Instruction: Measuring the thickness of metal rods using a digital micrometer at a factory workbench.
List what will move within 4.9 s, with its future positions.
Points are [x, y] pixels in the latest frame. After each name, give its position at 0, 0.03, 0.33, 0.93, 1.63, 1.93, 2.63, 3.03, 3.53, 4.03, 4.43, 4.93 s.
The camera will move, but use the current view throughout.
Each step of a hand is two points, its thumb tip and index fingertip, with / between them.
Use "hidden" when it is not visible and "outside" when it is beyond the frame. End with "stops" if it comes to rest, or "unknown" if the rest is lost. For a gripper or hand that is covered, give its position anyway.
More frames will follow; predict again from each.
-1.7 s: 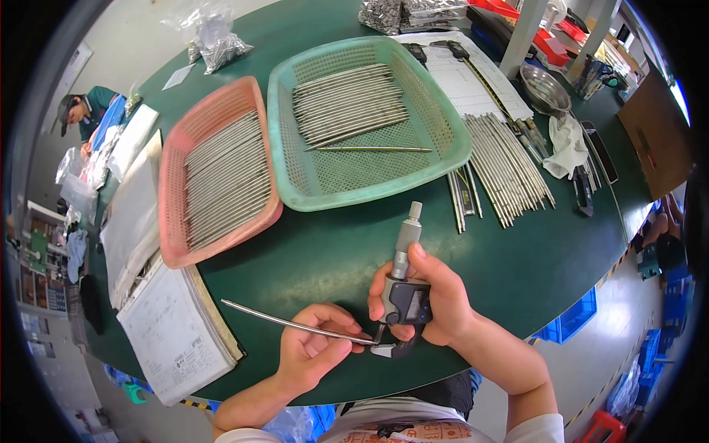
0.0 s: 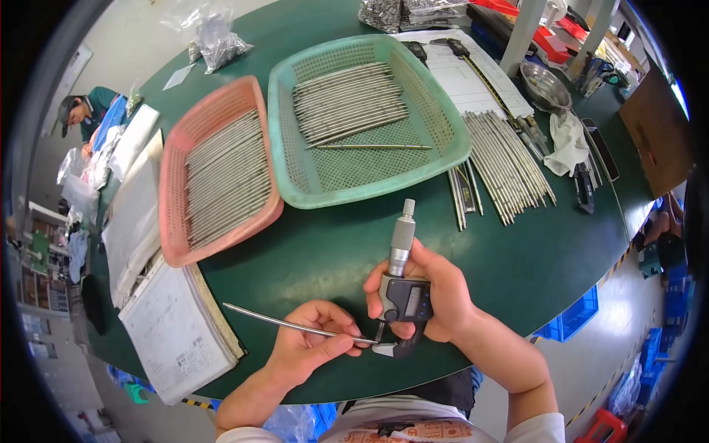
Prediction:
digital micrometer: [403, 292] [403, 292] [402, 294] [402, 288] [409, 283] [409, 286] [407, 288] [407, 283] [408, 285] [406, 287] [388, 282] [384, 274]
thin metal rod: [299, 327] [299, 327] [298, 332] [288, 336] [290, 305] [295, 308] [297, 308] [300, 308] [298, 311] [302, 311] [266, 301] [388, 158]
left hand: [346, 338]/[344, 321] [347, 340]/[344, 322] [349, 346]/[346, 325] [332, 336]/[353, 335] [295, 305]/[262, 268] [301, 310]/[267, 274] [303, 308]/[267, 271] [304, 305]/[270, 263] [305, 313]/[276, 267] [308, 317]/[280, 266] [265, 290]/[212, 227] [364, 160]/[371, 153]
right hand: [418, 234]/[372, 287] [417, 235]/[372, 287] [415, 238]/[371, 290] [415, 236]/[371, 283] [432, 229]/[381, 272] [428, 233]/[381, 275] [432, 233]/[380, 279] [426, 230]/[378, 273] [428, 228]/[379, 275] [423, 232]/[378, 281] [405, 232]/[360, 271] [397, 231]/[355, 262]

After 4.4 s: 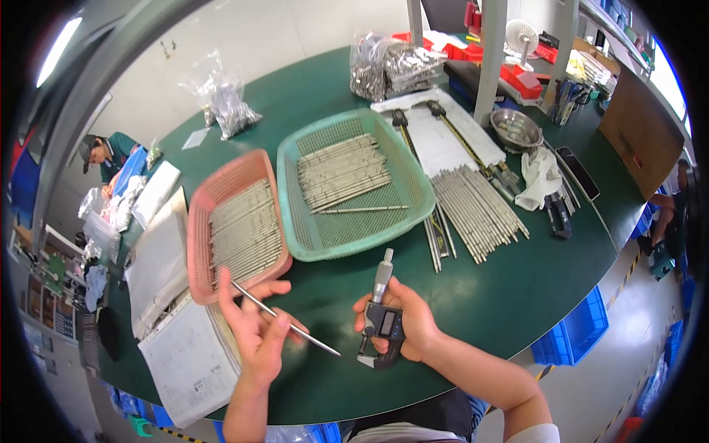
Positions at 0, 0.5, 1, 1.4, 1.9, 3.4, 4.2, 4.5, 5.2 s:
digital micrometer: [382, 317] [379, 312] [397, 302] [433, 284] [418, 262] [410, 308] [403, 310] stops
thin metal rod: [284, 320] [379, 217] [358, 198] stops
left hand: [282, 317]/[243, 269] [363, 220]/[369, 213] [288, 164]/[284, 165] [270, 195]/[276, 200] [251, 192]/[249, 185] [335, 332]/[331, 326] [342, 334]/[331, 327] [343, 336]/[332, 327] [342, 338]/[337, 334]
right hand: [395, 276]/[359, 309] [388, 276]/[356, 303] [414, 263]/[378, 292] [459, 251]/[422, 264] [428, 254]/[402, 274] [428, 265]/[388, 302] [418, 265]/[380, 306] stops

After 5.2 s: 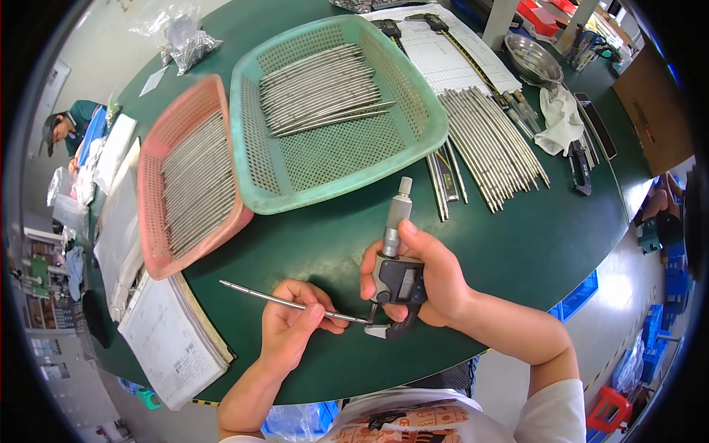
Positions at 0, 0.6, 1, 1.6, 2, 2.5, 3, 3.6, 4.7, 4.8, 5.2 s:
thin metal rod: [294, 305] [295, 308] [294, 309] [287, 332] [298, 301] [295, 301] [295, 303] [292, 310] stops
left hand: [319, 309]/[312, 302] [321, 313]/[311, 300] [313, 317]/[318, 303] [295, 363]/[298, 301] [323, 314]/[305, 294] [322, 315]/[302, 296] [324, 315]/[304, 296] [328, 321]/[309, 296] [327, 324]/[310, 293] stops
right hand: [408, 217]/[370, 269] [414, 215]/[368, 267] [410, 217]/[367, 270] [422, 211]/[370, 256] [419, 223]/[374, 267] [420, 223]/[372, 269] [410, 227]/[364, 275] [415, 221]/[364, 271] [407, 225]/[361, 273] [408, 224]/[363, 275] [399, 229]/[362, 277]

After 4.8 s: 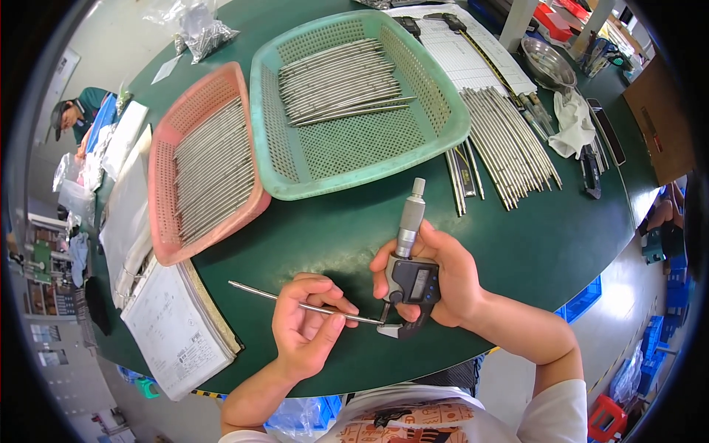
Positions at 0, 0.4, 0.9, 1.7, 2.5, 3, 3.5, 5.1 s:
digital micrometer: [411, 274] [407, 274] [383, 268] [374, 279] [402, 260] [407, 262] [421, 255] [416, 263]
thin metal rod: [305, 306] [307, 306] [312, 299] [485, 138] hidden hidden hidden hidden
left hand: [341, 317]/[327, 284] [340, 320]/[326, 284] [334, 305]/[319, 257] [505, 137]/[485, 131] [210, 188]/[213, 185] [193, 180]/[194, 176] [307, 279]/[315, 273] [323, 292]/[318, 277]
right hand: [426, 217]/[379, 266] [417, 221]/[378, 269] [399, 218]/[354, 259] [377, 225]/[347, 263] [412, 213]/[373, 251] [421, 210]/[378, 249] [439, 202]/[397, 243] [434, 206]/[385, 252]

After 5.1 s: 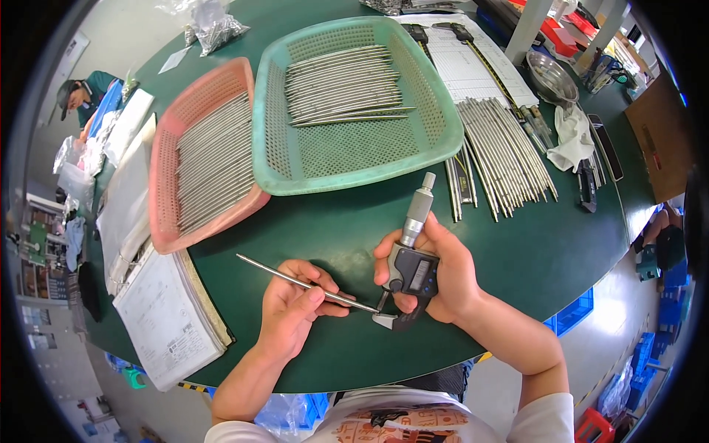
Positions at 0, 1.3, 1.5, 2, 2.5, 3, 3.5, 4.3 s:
thin metal rod: [308, 287] [308, 293] [308, 293] [308, 295] [280, 304] [284, 282] [299, 285] [301, 285]
left hand: [318, 288]/[314, 274] [323, 298]/[320, 273] [323, 300]/[320, 273] [318, 305]/[326, 282] [291, 330]/[311, 295] [313, 296]/[294, 263] [327, 298]/[307, 271] [324, 296]/[304, 269]
right hand: [432, 210]/[381, 253] [427, 212]/[380, 254] [430, 210]/[380, 256] [424, 213]/[383, 259] [439, 204]/[387, 239] [434, 220]/[384, 259] unknown

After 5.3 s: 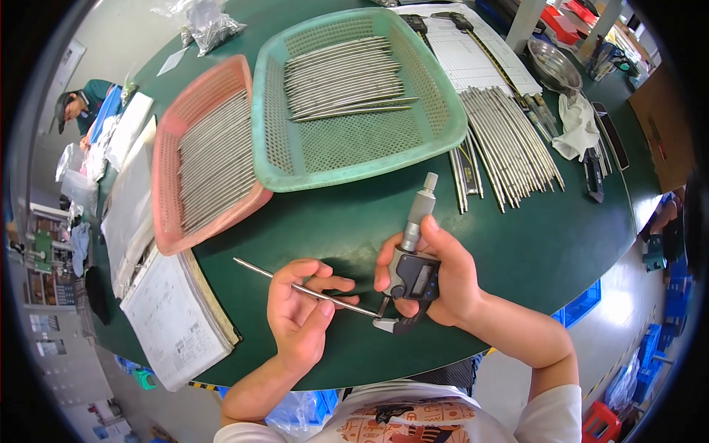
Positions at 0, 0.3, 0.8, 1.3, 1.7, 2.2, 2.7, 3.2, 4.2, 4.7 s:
digital micrometer: [412, 268] [410, 272] [407, 266] [396, 262] [403, 251] [423, 232] [433, 245] [422, 265] [417, 267] [416, 267]
thin metal rod: [306, 290] [305, 291] [248, 232] [357, 110] stops
thin metal rod: hidden hidden hidden hidden hidden hidden [300, 251] [304, 290] stops
left hand: [333, 301]/[311, 261] [331, 298]/[311, 263] [279, 239]/[226, 161] [338, 118]/[342, 106] [208, 182]/[211, 173] [208, 156]/[207, 147] [324, 254]/[328, 249] [326, 290]/[325, 290] [329, 296]/[327, 292] [332, 299]/[329, 290]
right hand: [431, 213]/[383, 261] [428, 216]/[379, 265] [425, 212]/[377, 257] [411, 213]/[366, 252] [419, 203]/[377, 237] [437, 182]/[398, 215] [455, 188]/[409, 224] [443, 209]/[399, 248] [439, 208]/[388, 257] [433, 211]/[388, 259]

